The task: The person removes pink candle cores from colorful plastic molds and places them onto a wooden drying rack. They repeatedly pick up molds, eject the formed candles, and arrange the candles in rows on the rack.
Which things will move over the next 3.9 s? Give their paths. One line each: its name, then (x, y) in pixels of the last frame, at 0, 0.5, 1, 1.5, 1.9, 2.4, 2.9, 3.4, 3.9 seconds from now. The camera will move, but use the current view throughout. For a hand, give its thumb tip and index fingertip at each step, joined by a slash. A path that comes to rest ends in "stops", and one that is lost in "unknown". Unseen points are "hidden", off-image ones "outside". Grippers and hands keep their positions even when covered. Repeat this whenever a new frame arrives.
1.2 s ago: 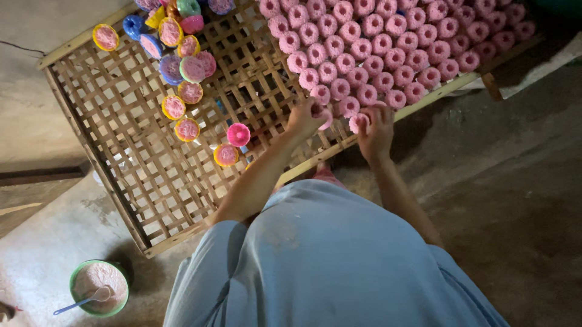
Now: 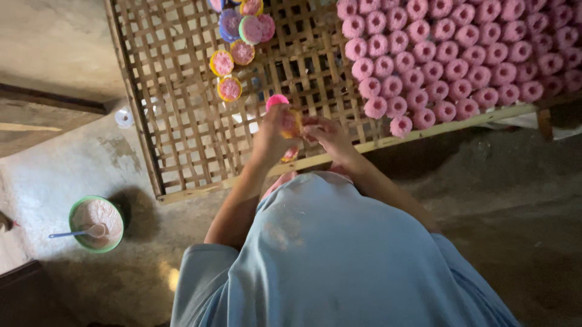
pink ring candle: (288, 122) (335, 126) (338, 130) (343, 131) (378, 127) stops
yellow plastic mold: (292, 124) (353, 113) (320, 67) (320, 67) (320, 67) (311, 66) hidden hidden hidden
yellow mold with pink filling: (289, 154) (289, 154) (289, 154) (288, 153) (286, 152) (249, 134) (248, 108) (344, 37) (308, 23)
bright pink plastic mold: (277, 103) (277, 103) (277, 103) (277, 103) (277, 103) (277, 103) (370, 64) hidden hidden
left hand: (295, 139)/(286, 109) (297, 129)/(286, 99) (298, 163)/(290, 131) (295, 164)/(293, 135) (292, 163)/(292, 136) (267, 138)/(248, 112) (259, 114)/(243, 97) (343, 69)/(326, 38) (307, 69)/(293, 20)
right hand: (311, 129)/(307, 123) (334, 122)/(355, 111) (344, 131)/(352, 125) (346, 131)/(356, 119) (385, 126)/(395, 114) (297, 78)/(288, 46) (376, 58)/(383, 45) outside (314, 62)/(312, 51)

